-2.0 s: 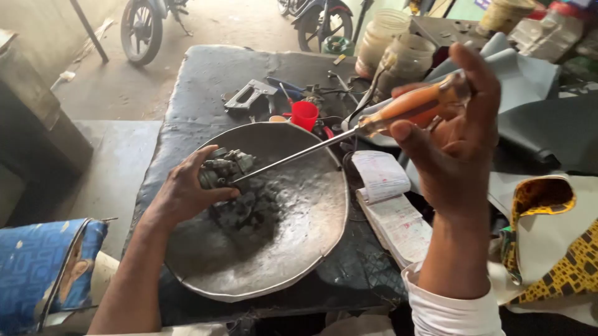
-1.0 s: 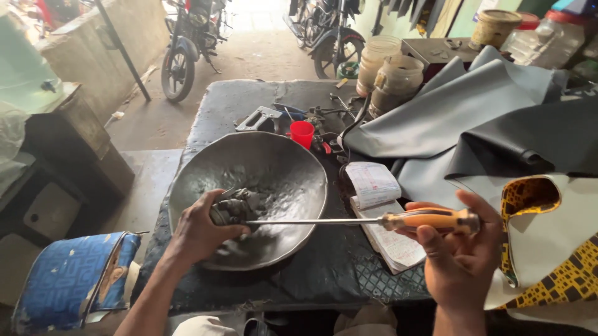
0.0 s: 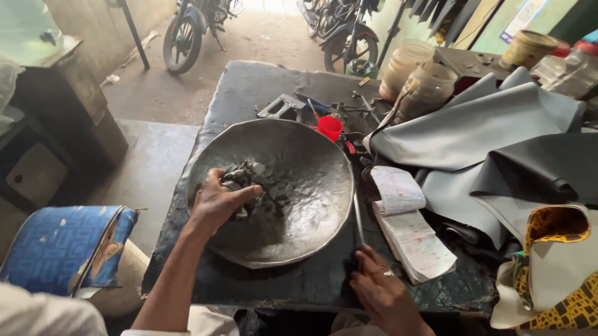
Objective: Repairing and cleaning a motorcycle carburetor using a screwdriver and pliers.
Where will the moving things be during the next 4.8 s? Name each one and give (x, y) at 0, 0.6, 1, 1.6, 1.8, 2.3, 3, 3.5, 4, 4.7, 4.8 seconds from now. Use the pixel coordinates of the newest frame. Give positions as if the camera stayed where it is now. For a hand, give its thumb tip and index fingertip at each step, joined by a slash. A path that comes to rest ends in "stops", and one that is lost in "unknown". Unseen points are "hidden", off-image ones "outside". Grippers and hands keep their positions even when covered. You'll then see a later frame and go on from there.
grey metal carburetor: (241, 184) (237, 185) (241, 187) (239, 190) (238, 186) (241, 181) (241, 178) (237, 180) (243, 182) (231, 176) (229, 175)
long orange-handled screwdriver: (362, 238) (348, 243) stops
blue-handled pliers: (316, 105) (316, 105) (316, 105) (316, 105) (316, 105) (323, 77) (360, 163) (313, 176) (311, 182) (298, 179) (297, 179)
left hand: (260, 190)/(231, 173) (250, 192)/(231, 172) (240, 180)/(236, 177) (243, 186)/(234, 183) (238, 183)/(234, 182) (245, 185)/(237, 182) (247, 176)/(236, 179) (252, 181)/(223, 168) (254, 180)/(220, 162) (255, 182)/(208, 158) (254, 182)/(207, 158)
right hand: (353, 284)/(355, 273) (388, 107)/(367, 114) (360, 82)/(346, 95) (358, 97)/(345, 109) (336, 97)/(323, 115) (326, 77)/(322, 87) (342, 138)/(332, 128) (291, 202)/(282, 177) (315, 204)/(320, 203) (308, 203)/(310, 199) (305, 205)/(308, 198)

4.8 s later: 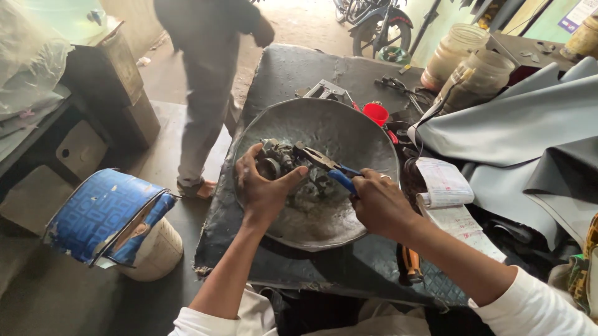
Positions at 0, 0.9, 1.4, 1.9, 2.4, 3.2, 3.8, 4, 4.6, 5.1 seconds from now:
grey metal carburetor: (279, 163) (280, 160) (284, 157) (290, 166) (302, 177) (312, 193) (329, 203) (324, 209) (312, 198) (303, 179)
blue-handled pliers: (336, 170) (337, 169) (341, 169) (357, 174) (382, 189) (393, 204) (400, 214) (396, 218) (397, 214) (392, 212)
left hand: (306, 171)/(258, 145) (305, 173)/(259, 143) (306, 172)/(259, 139) (268, 164)/(270, 150) (311, 188)/(273, 150) (318, 207)/(288, 164) (361, 224)/(292, 176) (356, 232)/(286, 181) (323, 213)/(287, 169) (307, 179)/(277, 158)
right hand: (356, 198)/(358, 191) (351, 195)/(355, 165) (353, 194)/(358, 163) (365, 201)/(364, 164) (386, 218)/(387, 191) (395, 225)/(388, 186) (374, 241)/(385, 193) (389, 243)/(385, 211) (393, 233)/(389, 197) (377, 234)/(379, 236)

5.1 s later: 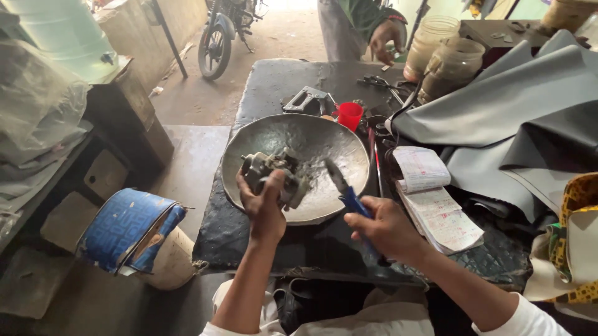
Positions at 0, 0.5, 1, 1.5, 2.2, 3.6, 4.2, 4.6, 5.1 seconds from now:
grey metal carburetor: (276, 175) (274, 172) (279, 181) (278, 185) (294, 205) (289, 199) (290, 193) (287, 188) (285, 182)
blue-handled pliers: (348, 194) (365, 184) (342, 184) (340, 190) (354, 205) (351, 203) (356, 198) (350, 198) (346, 196)
left hand: (277, 174)/(254, 160) (267, 168)/(253, 156) (291, 183)/(251, 165) (301, 190)/(253, 169) (324, 221)/(261, 191) (290, 205)/(261, 180) (299, 201)/(262, 172) (308, 200)/(262, 168) (306, 194)/(260, 162)
right hand: (347, 218)/(351, 221) (375, 232)/(357, 209) (347, 215)/(351, 194) (344, 218)/(363, 188) (369, 233)/(369, 209) (363, 221)/(369, 191) (366, 217)/(369, 190) (354, 221)/(367, 191) (347, 218)/(359, 191)

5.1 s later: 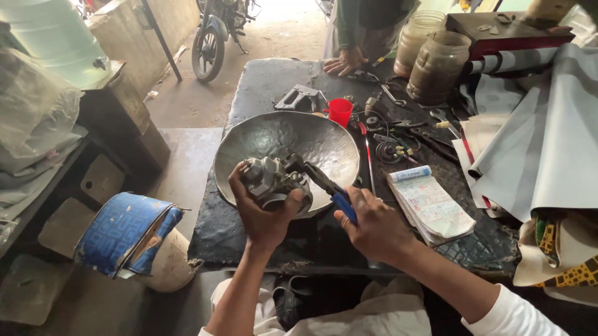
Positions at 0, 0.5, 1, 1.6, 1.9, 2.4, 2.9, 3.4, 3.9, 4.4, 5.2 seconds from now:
grey metal carburetor: (275, 182) (262, 175) (275, 148) (248, 141) (252, 140) (258, 152) (248, 156) stops
long orange-handled screwdriver: (371, 175) (371, 175) (371, 175) (380, 188) (414, 162) (391, 94) (369, 86) (317, 93) (315, 95) (333, 95) (337, 88)
blue-handled pliers: (337, 193) (350, 239) (314, 236) stops
left hand: (296, 192)/(250, 163) (253, 165)/(250, 156) (267, 133)/(272, 130) (227, 120)/(244, 121) (234, 125)/(247, 126) (250, 136)/(257, 136) (236, 139)/(245, 136) (238, 141)/(246, 136) stops
right hand: (338, 215)/(349, 188) (353, 256)/(359, 229) (338, 177)/(343, 179) (397, 241)/(406, 211) (462, 182)/(476, 179) (419, 83)/(446, 70) (418, 83)/(416, 77) (358, 80)/(373, 73) (356, 75)/(368, 73) (399, 69)/(398, 64) (376, 60)/(378, 55)

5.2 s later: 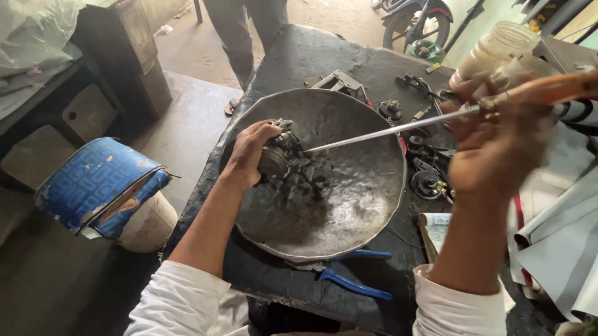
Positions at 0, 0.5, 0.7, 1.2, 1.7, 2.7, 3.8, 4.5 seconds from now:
long orange-handled screwdriver: (462, 113) (461, 105) (461, 107) (458, 98) (456, 95) (456, 92) stops
right hand: (526, 85)/(519, 75) (410, 104)/(409, 91) (409, 106)/(411, 111) (420, 99)/(425, 96) (417, 102)/(422, 92) (428, 97)/(439, 88) (432, 100)/(440, 87) (435, 96)/(447, 91)

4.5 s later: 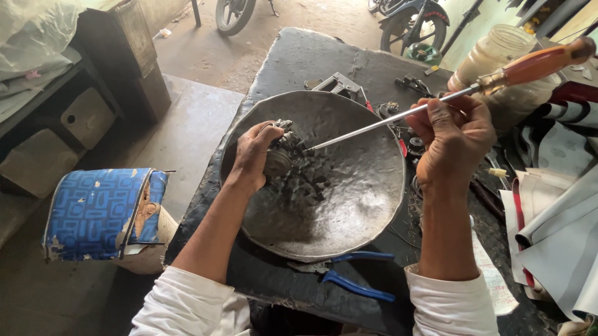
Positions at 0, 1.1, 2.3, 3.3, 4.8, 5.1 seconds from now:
long orange-handled screwdriver: (458, 94) (454, 96) (456, 98) (452, 99) (486, 108) (490, 113)
right hand: (435, 100)/(447, 95) (440, 97)/(442, 93) (448, 98)/(456, 91) (441, 99)/(446, 89) (479, 108)/(492, 90) (487, 110)/(496, 94)

